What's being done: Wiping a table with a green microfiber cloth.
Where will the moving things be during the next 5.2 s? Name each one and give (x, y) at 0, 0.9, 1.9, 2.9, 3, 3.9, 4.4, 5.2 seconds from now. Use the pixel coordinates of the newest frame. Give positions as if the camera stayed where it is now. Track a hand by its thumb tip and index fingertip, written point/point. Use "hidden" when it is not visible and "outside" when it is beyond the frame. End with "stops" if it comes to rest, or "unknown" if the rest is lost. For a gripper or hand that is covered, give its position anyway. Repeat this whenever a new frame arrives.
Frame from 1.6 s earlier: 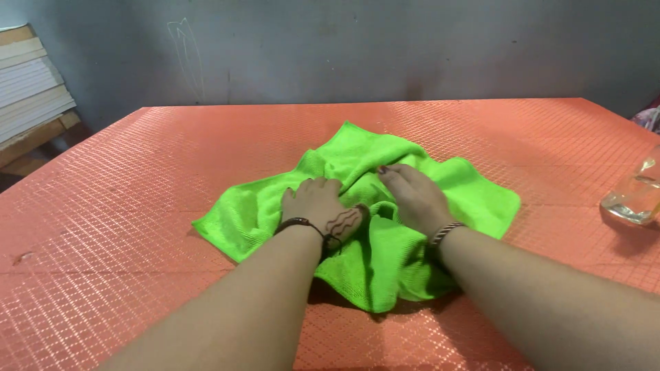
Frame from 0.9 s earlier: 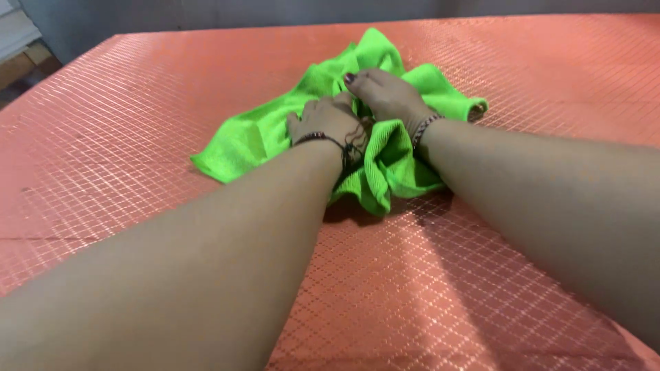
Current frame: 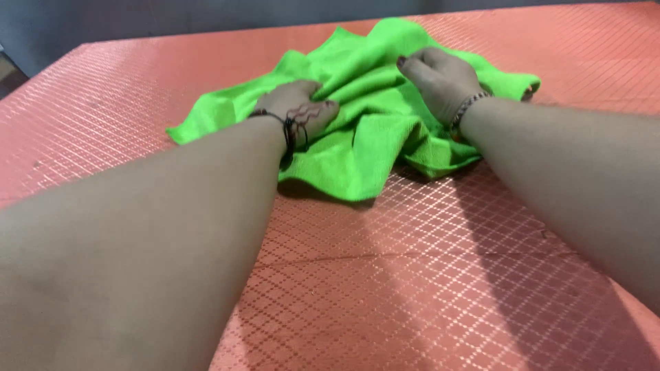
green microfiber cloth: (361, 108) (368, 146) (355, 119) (381, 145) (384, 146) (342, 129) (355, 117) (382, 138)
left hand: (335, 106)/(320, 88) (373, 145)/(349, 125) (340, 114)/(320, 92) (357, 133)/(334, 108) (358, 135)/(334, 110) (345, 127)/(335, 104) (343, 107)/(323, 92) (355, 130)/(328, 105)
right hand: (401, 59)/(413, 60) (365, 122)/(371, 109) (378, 93)/(385, 78) (432, 125)/(436, 108) (432, 127)/(435, 111) (349, 99)/(348, 74) (369, 87)/(379, 62) (431, 114)/(435, 102)

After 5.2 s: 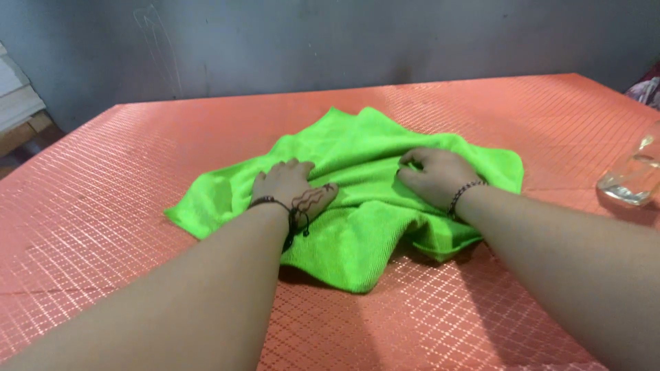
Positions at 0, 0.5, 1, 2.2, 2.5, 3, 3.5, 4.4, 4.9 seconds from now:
green microfiber cloth: (359, 194) (363, 210) (348, 198) (344, 174) (355, 183) (359, 204) (340, 194) (343, 179) (360, 192)
left hand: (334, 189)/(311, 165) (356, 208)/(325, 178) (353, 201)/(334, 174) (333, 178)/(313, 158) (331, 184)/(313, 163) (342, 198)/(317, 178) (338, 193)/(321, 174) (337, 179)/(313, 160) (339, 193)/(316, 172)
right hand: (400, 173)/(404, 162) (386, 186)/(392, 175) (348, 167)/(348, 162) (360, 155)/(372, 142) (377, 168)/(391, 147) (372, 192)/(385, 171) (344, 173)/(349, 160) (366, 160)/(373, 142) (387, 178)/(394, 160)

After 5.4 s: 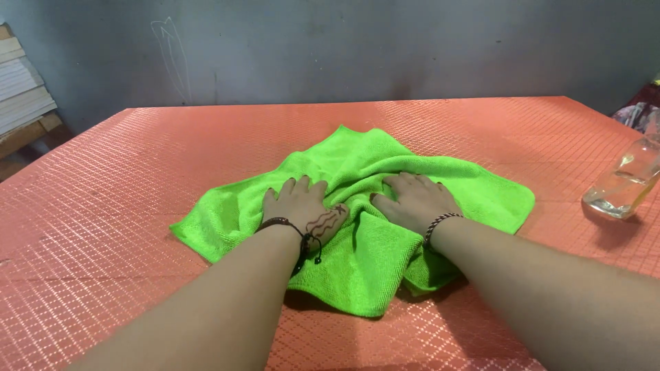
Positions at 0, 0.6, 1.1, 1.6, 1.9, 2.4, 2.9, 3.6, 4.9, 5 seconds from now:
green microfiber cloth: (359, 214) (347, 205) (346, 188) (345, 177) (352, 178) (356, 197) (353, 197) (349, 187) (351, 194) (352, 195)
left hand: (344, 209)/(322, 183) (349, 199)/(325, 177) (348, 192)/(324, 167) (340, 177)/(321, 156) (336, 178)/(318, 158) (340, 188)/(319, 168) (343, 187)/(320, 166) (343, 181)/(322, 162) (337, 186)/(314, 167) (338, 187)/(315, 167)
right hand: (376, 199)/(389, 175) (356, 191)/(361, 165) (354, 172)/(356, 153) (358, 162)/(367, 142) (366, 167)/(383, 146) (370, 183)/(385, 157) (363, 187)/(372, 162) (357, 167)/(369, 133) (369, 178)/(386, 155) (369, 180)/(387, 156)

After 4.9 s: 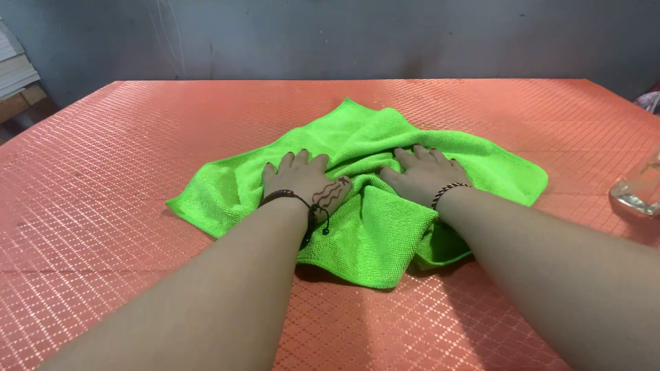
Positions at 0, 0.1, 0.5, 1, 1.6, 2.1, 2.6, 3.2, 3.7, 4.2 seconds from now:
green microfiber cloth: (361, 190) (362, 190) (362, 186) (353, 177) (353, 174) (356, 177) (355, 179) (348, 173) (350, 167) (359, 178)
left hand: (347, 181)/(322, 159) (348, 182)/(322, 159) (354, 176)/(325, 152) (353, 170)/(323, 145) (347, 168)/(322, 145) (341, 169)/(319, 146) (336, 172)/(321, 149) (347, 164)/(327, 142) (343, 159)/(325, 142) (341, 171)/(318, 149)
right hand: (381, 173)/(400, 147) (381, 175)/(400, 149) (377, 173)/(397, 146) (364, 159)/(372, 137) (365, 156)/(382, 132) (371, 162)/(390, 137) (372, 163)/(391, 138) (360, 158)/(366, 144) (366, 149)/(370, 127) (379, 162)/(393, 138)

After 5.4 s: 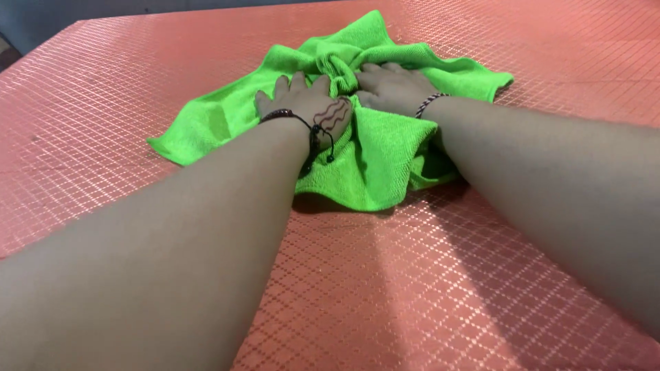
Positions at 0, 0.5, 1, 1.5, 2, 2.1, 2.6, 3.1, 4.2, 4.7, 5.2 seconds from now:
green microfiber cloth: (345, 113) (348, 111) (356, 105) (367, 119) (358, 126) (351, 124) (346, 114) (364, 104) (364, 132) (353, 109) (350, 88)
left hand: (347, 102)/(323, 77) (343, 102)/(322, 86) (335, 100)/(313, 77) (346, 110)/(323, 86) (352, 115)/(331, 91) (354, 114)/(331, 90) (352, 104)/(325, 79) (344, 98)/(321, 66) (357, 116)/(335, 94) (355, 103)/(333, 80) (345, 82)/(324, 64)
right hand: (356, 100)/(354, 77) (368, 92)/(362, 72) (377, 85)/(391, 59) (391, 98)/(403, 71) (367, 107)/(367, 86) (365, 107)/(362, 88) (355, 94)/(356, 74) (392, 85)/(400, 58) (374, 111)/(375, 90) (366, 93)/(364, 77) (362, 76)/(362, 57)

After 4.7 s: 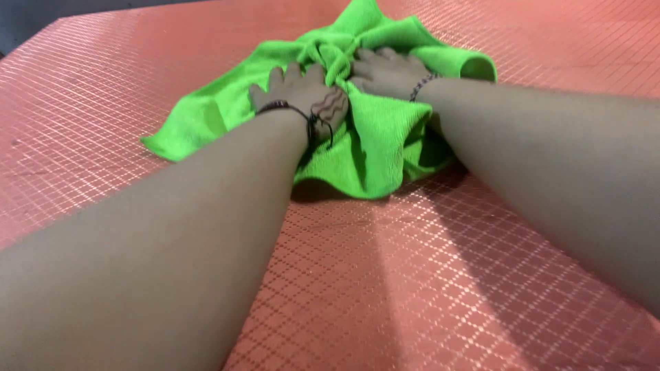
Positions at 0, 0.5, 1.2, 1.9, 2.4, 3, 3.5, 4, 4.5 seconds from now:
green microfiber cloth: (338, 101) (333, 79) (357, 83) (351, 125) (345, 102) (344, 81) (351, 83) (363, 108) (357, 126)
left hand: (338, 95)/(315, 71) (326, 73)/(304, 54) (331, 86)/(303, 61) (346, 108)/(325, 80) (347, 92)/(323, 69) (342, 78)/(320, 56) (337, 78)/(316, 57) (341, 97)/(319, 78) (352, 75)/(354, 79)
right hand: (352, 83)/(349, 66) (343, 66)/(345, 45) (392, 65)/(401, 32) (362, 97)/(363, 80) (358, 77)/(353, 66) (355, 50)/(353, 43) (360, 62)/(370, 39) (383, 79)/(395, 52) (324, 112)/(331, 67)

